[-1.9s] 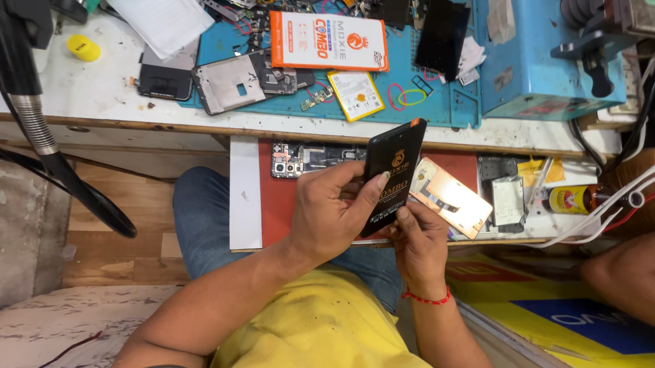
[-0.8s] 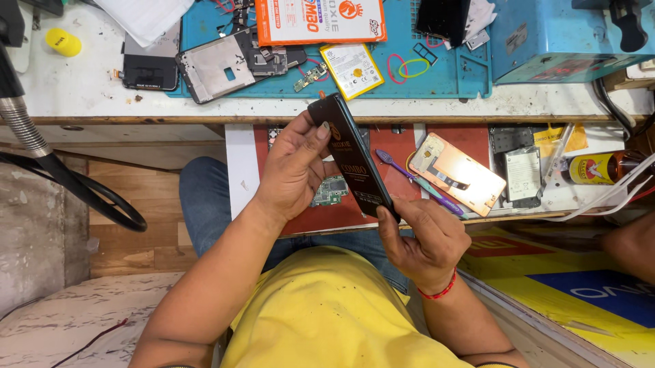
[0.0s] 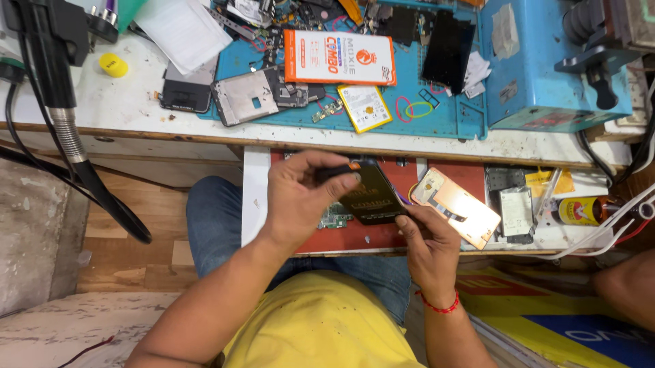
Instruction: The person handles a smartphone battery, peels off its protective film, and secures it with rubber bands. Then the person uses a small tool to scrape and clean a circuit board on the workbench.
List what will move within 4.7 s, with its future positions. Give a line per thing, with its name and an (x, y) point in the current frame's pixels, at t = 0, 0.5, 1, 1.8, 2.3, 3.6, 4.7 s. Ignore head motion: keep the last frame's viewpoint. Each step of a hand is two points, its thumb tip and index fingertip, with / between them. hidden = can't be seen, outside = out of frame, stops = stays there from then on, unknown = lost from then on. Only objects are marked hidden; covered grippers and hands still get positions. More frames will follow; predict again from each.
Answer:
smartphone with black MOXIE COMBO screen film: (364, 192) (384, 198) (379, 197) (384, 198) (379, 208) (376, 208) (370, 210)
left hand: (352, 180)/(349, 163) (387, 188)/(388, 172) (366, 165)/(369, 156) (362, 143)/(359, 143) (365, 153)/(363, 152) (367, 163)/(365, 154) (366, 219)/(372, 211)
right hand: (399, 218)/(399, 206) (405, 216)/(398, 205) (409, 225)/(408, 211) (438, 247)/(433, 217) (408, 270)/(411, 245) (409, 256)/(409, 231) (392, 248)/(393, 234)

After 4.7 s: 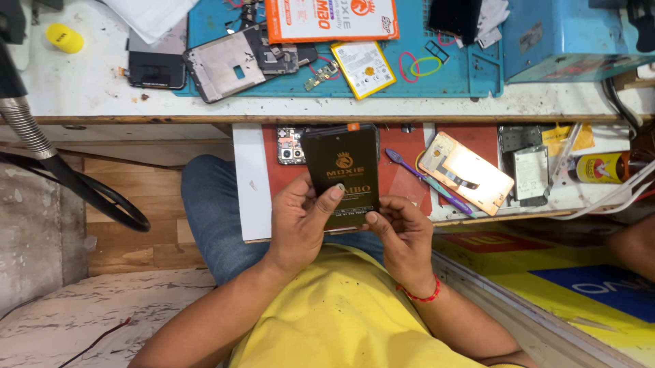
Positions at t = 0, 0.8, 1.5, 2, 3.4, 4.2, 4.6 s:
smartphone with black MOXIE COMBO screen film: (344, 178) (362, 180) (373, 188) (374, 192) (376, 212) (347, 211) (345, 175)
yellow-green rubber band: (426, 66) (426, 66) (426, 66) (426, 66) (401, 170) (435, 211) (349, 197)
left hand: (337, 189)/(344, 179) (353, 192)/(359, 186) (363, 202)/(365, 194) (363, 202)/(364, 196) (360, 225)/(370, 210) (337, 213)/(343, 202) (342, 186)/(347, 180)
right hand: (371, 216)/(373, 201) (387, 174)/(391, 150) (394, 180)/(396, 166) (395, 184)/(398, 167) (416, 171)/(412, 172) (637, 188)/(503, 145) (383, 237)/(375, 230)

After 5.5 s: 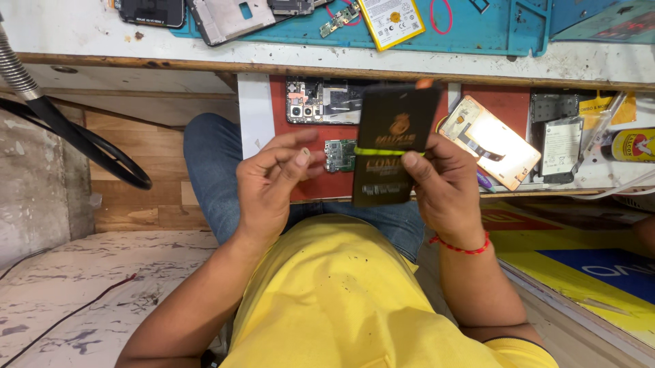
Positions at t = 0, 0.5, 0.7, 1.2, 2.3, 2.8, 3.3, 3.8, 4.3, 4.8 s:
smartphone with black MOXIE COMBO screen film: (393, 146) (344, 143) (339, 133) (336, 126) (340, 118) (358, 110) (366, 122) (376, 129) (376, 128) (355, 139)
yellow-green rubber band: (389, 152) (347, 145) (338, 135) (334, 127) (340, 119) (367, 117) (371, 132) (375, 143) (387, 136) (362, 150)
left hand: (306, 150)/(320, 141) (314, 125)/(319, 121) (300, 112)/(307, 108) (291, 105)/(298, 101) (295, 105)/(301, 99) (331, 136)/(327, 109) (333, 132)/(336, 108) (345, 141)/(344, 121) (355, 146)/(346, 116) (347, 122)/(341, 96)
right hand: (409, 157)/(401, 144) (353, 211)/(406, 144) (353, 202)/(404, 140) (361, 213)/(414, 136) (389, 163)/(406, 123) (398, 162)/(405, 126) (393, 166)/(402, 136) (387, 155)/(390, 127) (389, 153)/(395, 126) (379, 180)/(385, 158)

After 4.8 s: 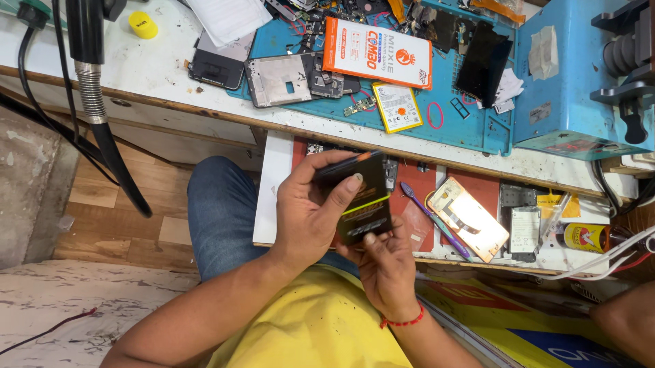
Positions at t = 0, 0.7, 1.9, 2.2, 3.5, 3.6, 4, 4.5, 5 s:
smartphone with black MOXIE COMBO screen film: (356, 197) (363, 229) (374, 233) (374, 232) (378, 230) (376, 229) (355, 187) (351, 170) (370, 174)
yellow-green rubber band: (364, 206) (371, 240) (373, 241) (373, 240) (380, 239) (375, 238) (356, 191) (351, 172) (368, 169)
left hand: (356, 182)/(352, 161) (377, 214)/(382, 198) (363, 209)/(374, 204) (363, 208)/(375, 203) (379, 215)/(384, 196) (373, 204)/(380, 192) (321, 142)/(332, 132) (313, 130)/(323, 121) (331, 136)/(344, 122)
right hand: (370, 236)/(376, 218) (401, 214)/(397, 196) (416, 213)/(411, 202) (416, 212)/(411, 201) (419, 200)/(409, 191) (416, 204)/(409, 191) (385, 243)/(395, 207) (387, 248)/(409, 216) (434, 224)/(427, 205)

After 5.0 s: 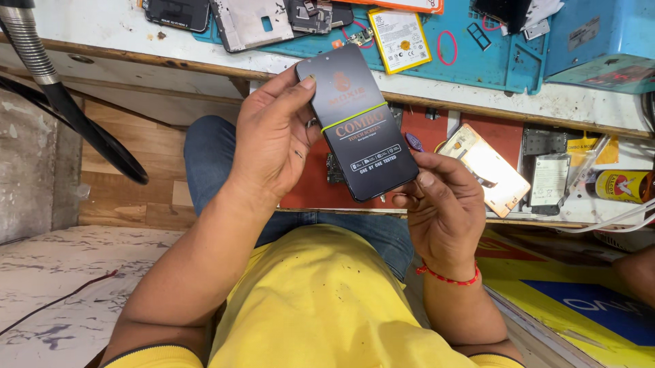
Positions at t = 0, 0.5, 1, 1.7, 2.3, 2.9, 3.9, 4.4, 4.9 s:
smartphone with black MOXIE COMBO screen film: (356, 123) (354, 124) (341, 121) (309, 133) (343, 171) (356, 226) (341, 109) (343, 123) (351, 125)
yellow-green rubber band: (354, 117) (353, 123) (347, 131) (323, 136) (352, 178) (356, 237) (350, 110) (355, 131) (355, 136)
pink rubber band: (447, 48) (447, 48) (447, 48) (447, 48) hidden hidden (337, 122) (336, 133) (341, 134)
left hand: (309, 80)/(324, 62) (306, 86)/(321, 65) (300, 100)/(303, 59) (305, 136)/(300, 107) (334, 162)/(345, 139) (349, 209)/(366, 181) (330, 87)/(327, 68) (330, 111)/(327, 83) (326, 103)/(329, 88)
right hand: (430, 175)/(422, 155) (418, 178)/(418, 162) (394, 182)/(402, 161) (447, 76)/(453, 62) (384, 158)/(383, 161) (381, 186)/(378, 182) (370, 194)/(373, 193) (379, 177)/(368, 170) (383, 186)/(386, 170)

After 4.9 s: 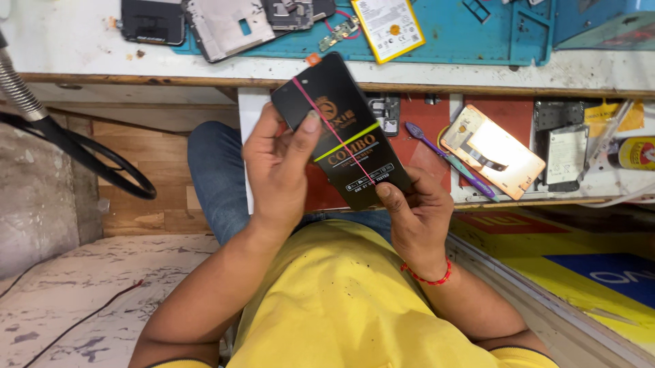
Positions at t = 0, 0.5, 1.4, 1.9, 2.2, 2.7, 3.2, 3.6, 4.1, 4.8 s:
smartphone with black MOXIE COMBO screen film: (341, 132) (340, 164) (344, 165) (349, 173) (350, 174) (359, 183) (354, 175) (356, 175) (356, 178) (375, 185)
yellow-green rubber band: (346, 143) (335, 164) (340, 171) (343, 176) (344, 178) (355, 184) (352, 177) (352, 177) (353, 181) (376, 184)
pink rubber band: (336, 134) (341, 171) (349, 176) (356, 182) (359, 183) (359, 184) (360, 185) (361, 184) (360, 189) (373, 192)
left hand: (311, 117)/(312, 99) (308, 172)/(300, 146) (308, 176)/(316, 163) (315, 182)/(323, 164) (313, 190)/(315, 179) (326, 203)/(322, 191) (317, 190)/(322, 170) (319, 190)/(324, 172) (320, 195)/(322, 189) (328, 193)/(324, 160)
right hand: (381, 189)/(383, 171) (401, 177)/(417, 147) (405, 169)/(419, 142) (411, 170)/(425, 157) (420, 174)/(430, 152) (443, 170)/(429, 158) (433, 168)/(429, 147) (435, 169)/(431, 150) (430, 170)/(432, 146) (422, 171)/(428, 159)

